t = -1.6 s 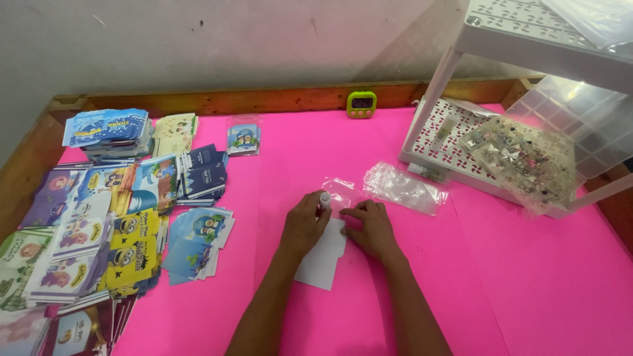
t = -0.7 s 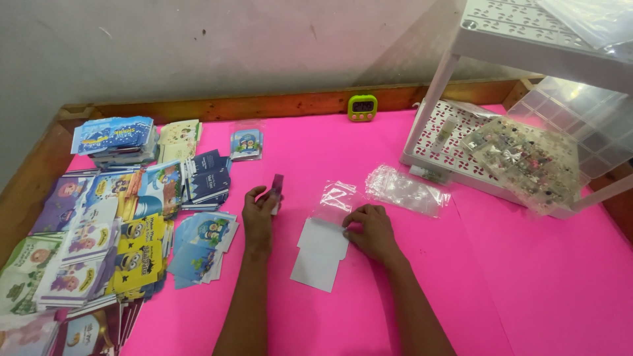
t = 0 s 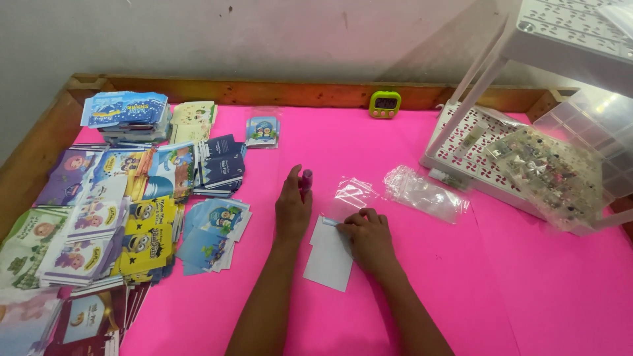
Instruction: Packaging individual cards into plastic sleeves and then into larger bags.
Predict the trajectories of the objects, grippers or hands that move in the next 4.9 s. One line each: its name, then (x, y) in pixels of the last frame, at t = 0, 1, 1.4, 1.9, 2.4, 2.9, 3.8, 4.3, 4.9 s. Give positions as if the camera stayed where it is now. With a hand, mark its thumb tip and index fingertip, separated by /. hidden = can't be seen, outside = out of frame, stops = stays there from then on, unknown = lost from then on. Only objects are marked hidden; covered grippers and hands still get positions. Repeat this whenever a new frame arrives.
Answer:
blue cartoon card with white back: (329, 255) (326, 252) (331, 256) (332, 249) (325, 248) (321, 249) (323, 234) (328, 245) (336, 248)
left hand: (307, 191)/(299, 166) (321, 226)/(313, 225) (321, 227)/(320, 224) (320, 242)/(318, 226) (305, 249)/(306, 246) (293, 259)/(308, 233) (315, 229)/(301, 220) (308, 235)/(319, 234) (312, 243)/(319, 222)
right hand: (353, 236)/(340, 231) (347, 233)/(331, 222) (346, 233)/(333, 224) (349, 234)/(334, 222) (338, 234)/(333, 223) (320, 253)/(330, 220) (345, 221)/(346, 204) (352, 223)/(353, 198) (353, 224)/(343, 213)

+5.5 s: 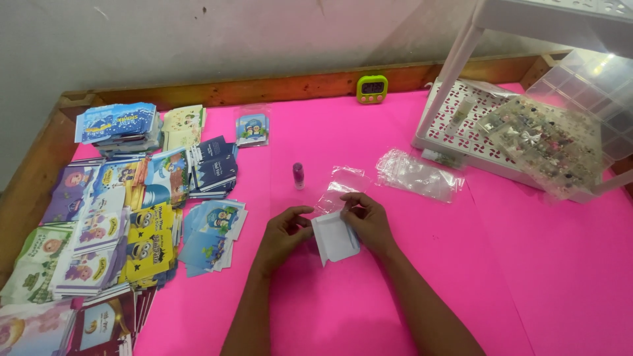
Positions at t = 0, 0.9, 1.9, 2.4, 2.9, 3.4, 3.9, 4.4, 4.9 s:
blue cartoon card with white back: (335, 237) (332, 232) (303, 205) (305, 212) (303, 214) (310, 212) (316, 226) (314, 217) (311, 215)
clear plastic sleeve: (343, 188) (343, 188) (343, 191) (349, 194) (349, 193) (340, 211) (334, 230) (338, 237) (338, 246)
left hand: (312, 232)/(314, 210) (326, 227)/(325, 218) (294, 213)/(282, 187) (295, 217)/(305, 210) (295, 219)/(304, 216) (316, 217)/(320, 216) (318, 227)/(316, 231) (312, 218)/(312, 224) (311, 215)/(310, 227)
right hand: (343, 215)/(341, 200) (340, 211)/(343, 200) (340, 210)/(342, 199) (339, 214)/(345, 212) (342, 213)/(344, 206) (320, 223)/(325, 210) (323, 223)/(323, 214) (331, 218)/(332, 215) (329, 220)/(327, 214)

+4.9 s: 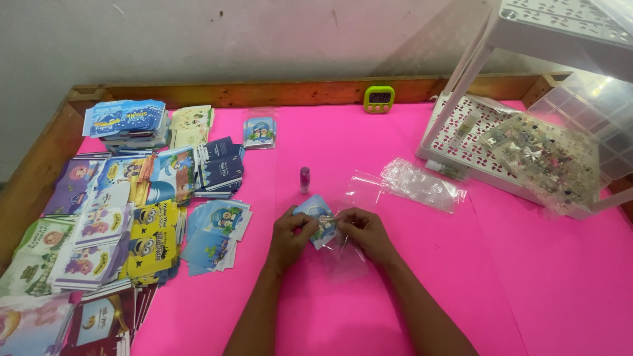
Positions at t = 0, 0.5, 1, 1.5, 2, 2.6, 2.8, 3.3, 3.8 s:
blue cartoon card with white back: (316, 220) (316, 210) (311, 210) (315, 212) (316, 222) (329, 233) (331, 235) (340, 244) (339, 243)
left hand: (317, 219)/(315, 231) (305, 219)/(311, 206) (299, 216)/(287, 189) (305, 219)/(293, 192) (304, 223)/(301, 195) (313, 229)/(316, 208) (319, 226)/(319, 212) (327, 234)/(324, 221) (326, 233)/(322, 226)
right hand: (335, 225)/(333, 219) (333, 237)/(332, 227) (330, 244)/(330, 231) (333, 243)/(332, 229) (334, 230)/(333, 218) stops

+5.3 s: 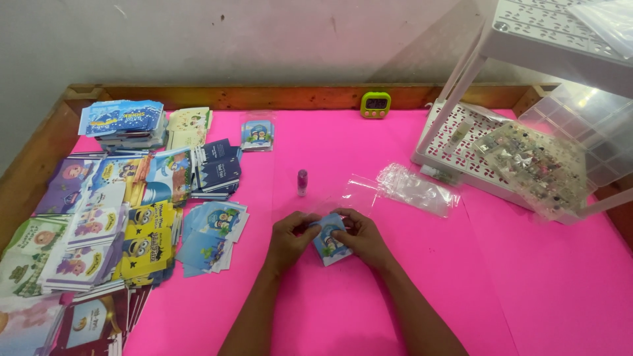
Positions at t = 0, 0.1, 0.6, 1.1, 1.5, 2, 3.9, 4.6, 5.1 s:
blue cartoon card with white back: (331, 239) (331, 240) (328, 228) (246, 157) (255, 131) (264, 133) (255, 134) stops
clear plastic sleeve: (330, 235) (330, 236) (327, 221) (242, 155) (251, 124) (262, 127) (254, 129) stops
blue cartoon card with white back: (215, 235) (215, 235) (215, 235) (215, 235) (215, 235) (215, 235) (215, 235) (232, 233) (308, 225)
left hand: (319, 227)/(320, 216) (320, 227)/(320, 217) (319, 235)/(307, 200) (243, 167)/(221, 149) (244, 134)/(220, 112) (266, 137)/(263, 123) (423, 332)/(453, 300) (259, 229)/(262, 227) (296, 230)/(305, 227)

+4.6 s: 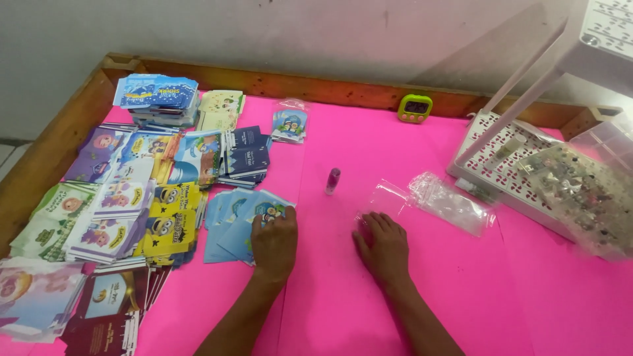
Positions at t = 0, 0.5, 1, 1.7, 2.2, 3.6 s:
purple glue stick: (332, 181) (332, 181) (332, 181) (335, 186) (341, 187) (346, 204)
blue cartoon card with white back: (257, 223) (341, 227) (349, 245) (342, 249) (345, 248) (353, 255)
left hand: (283, 223)/(287, 220) (328, 230)/(339, 229) (328, 234)/(323, 212) (335, 194)/(330, 186) (334, 193)/(334, 184) (351, 208)/(352, 190)
right hand: (354, 233)/(363, 217) (348, 239)/(363, 210) (373, 223)/(372, 216) (360, 232)/(365, 225) (354, 234)/(357, 222) (354, 234)/(358, 227)

